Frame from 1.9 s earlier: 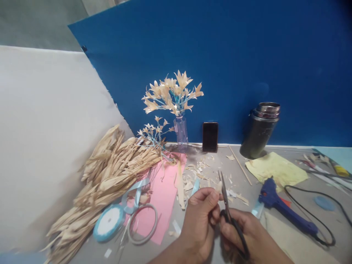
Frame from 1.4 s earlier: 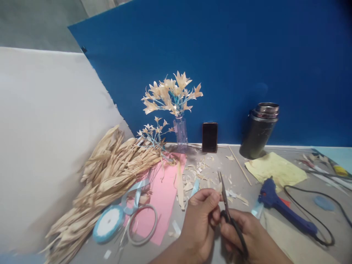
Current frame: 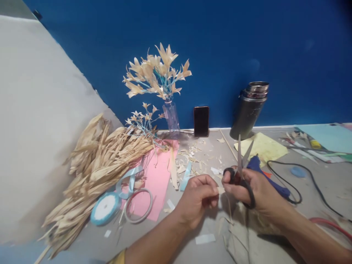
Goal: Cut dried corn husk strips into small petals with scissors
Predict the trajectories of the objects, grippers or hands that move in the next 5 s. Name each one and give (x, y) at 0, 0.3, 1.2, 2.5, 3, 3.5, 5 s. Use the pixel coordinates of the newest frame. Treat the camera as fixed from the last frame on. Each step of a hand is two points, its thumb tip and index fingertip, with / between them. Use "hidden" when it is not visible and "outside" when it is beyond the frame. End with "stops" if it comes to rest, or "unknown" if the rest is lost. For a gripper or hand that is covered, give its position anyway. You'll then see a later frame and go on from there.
black-handled scissors: (240, 172) (245, 172) (215, 191) (238, 175) (219, 193) (219, 195) (237, 178)
small corn husk piece: (221, 190) (218, 179) (203, 177) (217, 188) (202, 177) (202, 178) (217, 185)
left hand: (219, 192)/(215, 193) (223, 185)/(214, 182) (206, 179)/(203, 181) (219, 190)/(215, 189) (202, 175)/(198, 177) (202, 176)/(199, 178) (213, 174)/(216, 186)
right hand: (222, 187)/(225, 183) (222, 178)/(225, 179) (207, 206)/(223, 216) (222, 185)/(223, 183) (213, 213)/(224, 216) (214, 214)/(227, 220) (217, 189)/(222, 184)

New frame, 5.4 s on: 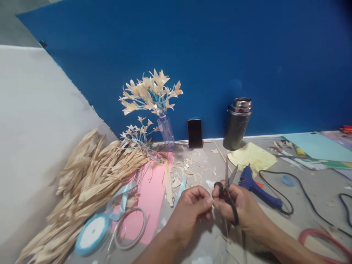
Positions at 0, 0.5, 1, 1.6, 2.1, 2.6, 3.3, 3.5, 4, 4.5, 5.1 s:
black-handled scissors: (227, 189) (247, 165) (268, 153) (247, 165) (229, 187) (230, 182) (233, 174) (237, 171) (222, 189) (220, 202) (218, 206)
small corn husk piece: (213, 202) (204, 177) (213, 146) hidden hidden hidden hidden hidden hidden hidden hidden
long corn husk strip: (168, 185) (168, 185) (168, 185) (168, 185) (168, 185) (169, 174) (219, 187) (218, 192) (197, 177) (197, 193) (195, 171)
left hand: (216, 199)/(209, 205) (207, 173)/(206, 180) (215, 139)/(212, 138) (174, 200)/(176, 198) (175, 199)/(167, 204) (169, 190)/(166, 197) (219, 201)/(209, 210) (217, 208)/(206, 216) (194, 189)/(187, 199) (188, 194)/(187, 197) (193, 173)/(196, 177)
right hand: (209, 207)/(216, 199) (229, 171)/(232, 176) (249, 156)/(250, 160) (236, 170)/(235, 175) (219, 192)/(227, 191) unknown

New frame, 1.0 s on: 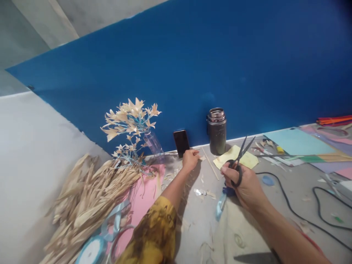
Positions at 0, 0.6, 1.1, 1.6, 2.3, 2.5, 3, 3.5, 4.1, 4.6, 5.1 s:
black-handled scissors: (237, 163) (222, 175) (210, 198) (209, 193) (209, 186) (212, 183) (202, 201) (203, 213) (203, 216) (205, 193) (205, 195)
long corn husk strip: (155, 197) (155, 197) (155, 197) (156, 191) (199, 199) (198, 204) (179, 192) (180, 207) (179, 185) (195, 203) (193, 207)
left hand: (200, 149)/(198, 147) (162, 216)/(164, 214) (165, 215)/(158, 221) (155, 207)/(153, 215) (197, 215)/(191, 223) (194, 222)/(188, 230) (174, 205)/(171, 215) (171, 210)/(172, 212) (176, 189)/(178, 192) (186, 203)/(191, 199) (193, 205)/(190, 211)
right hand: (221, 168)/(225, 170) (212, 182)/(214, 186) (201, 204)/(208, 202) unknown

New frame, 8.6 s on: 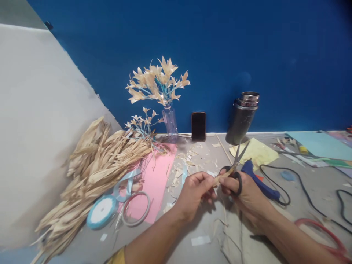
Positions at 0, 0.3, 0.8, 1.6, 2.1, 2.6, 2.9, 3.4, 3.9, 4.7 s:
black-handled scissors: (234, 169) (235, 170) (234, 172) (225, 193) (224, 189) (223, 191) (223, 191) (221, 190) (222, 190) (212, 187)
long corn husk strip: (219, 179) (221, 182) (217, 185) (201, 177) (200, 170) (200, 173) (200, 173) (202, 172) (202, 172) (202, 167)
left hand: (217, 180)/(215, 186) (221, 187)/(215, 190) (218, 185)/(214, 188) (201, 171)/(197, 178) (201, 172)/(197, 175) (202, 174)/(197, 177) (202, 173)/(198, 177) (204, 172)/(200, 175) (202, 173)/(197, 176) (205, 172)/(203, 174)
right hand: (217, 178)/(220, 179) (222, 181)/(222, 182) (219, 177)/(220, 179) (225, 210)/(231, 211) (224, 206)/(235, 207) (228, 210)/(235, 209) (227, 211)/(232, 211) (218, 205)/(228, 207) (222, 210)/(234, 211) (205, 195)/(211, 206)

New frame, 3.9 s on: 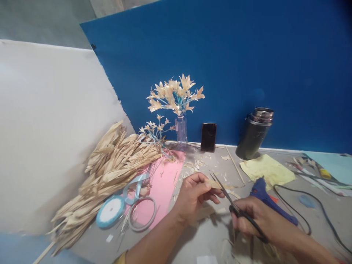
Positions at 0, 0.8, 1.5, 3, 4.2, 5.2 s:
black-handled scissors: (233, 205) (223, 200) (224, 198) (223, 201) (225, 204) (235, 194)
long corn husk strip: (213, 184) (213, 178) (217, 181) (214, 182) (213, 186) (220, 196)
left hand: (214, 185)/(207, 187) (217, 184)/(214, 186) (221, 188)/(217, 190) (218, 185)/(213, 191) (217, 187)/(209, 191) (225, 193)/(218, 195)
right hand: (233, 227)/(246, 231) (216, 208)/(221, 222) (217, 205)/(224, 224) (219, 208)/(227, 229) (218, 216)/(233, 233) (221, 203)/(224, 204)

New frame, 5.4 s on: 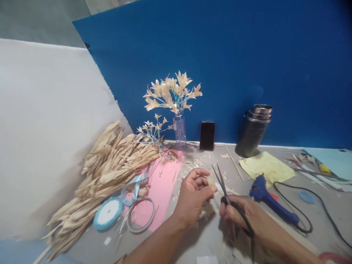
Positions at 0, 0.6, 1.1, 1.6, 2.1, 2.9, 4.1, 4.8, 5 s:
black-handled scissors: (227, 198) (226, 206) (226, 206) (227, 202) (226, 205) (226, 203) (227, 210) stops
left hand: (218, 188)/(209, 177) (214, 192)/(207, 166) (214, 193)/(208, 167) (219, 187)/(212, 191) (217, 189)/(211, 191) (218, 187)/(212, 191) (210, 187)/(205, 189) stops
right hand: (219, 208)/(229, 220) (218, 221)/(240, 236) (222, 224)/(240, 233) (219, 217)/(240, 228) (218, 223)/(241, 235) (218, 219)/(237, 229) (223, 226)/(235, 243) (226, 231)/(241, 242) (228, 231)/(242, 240)

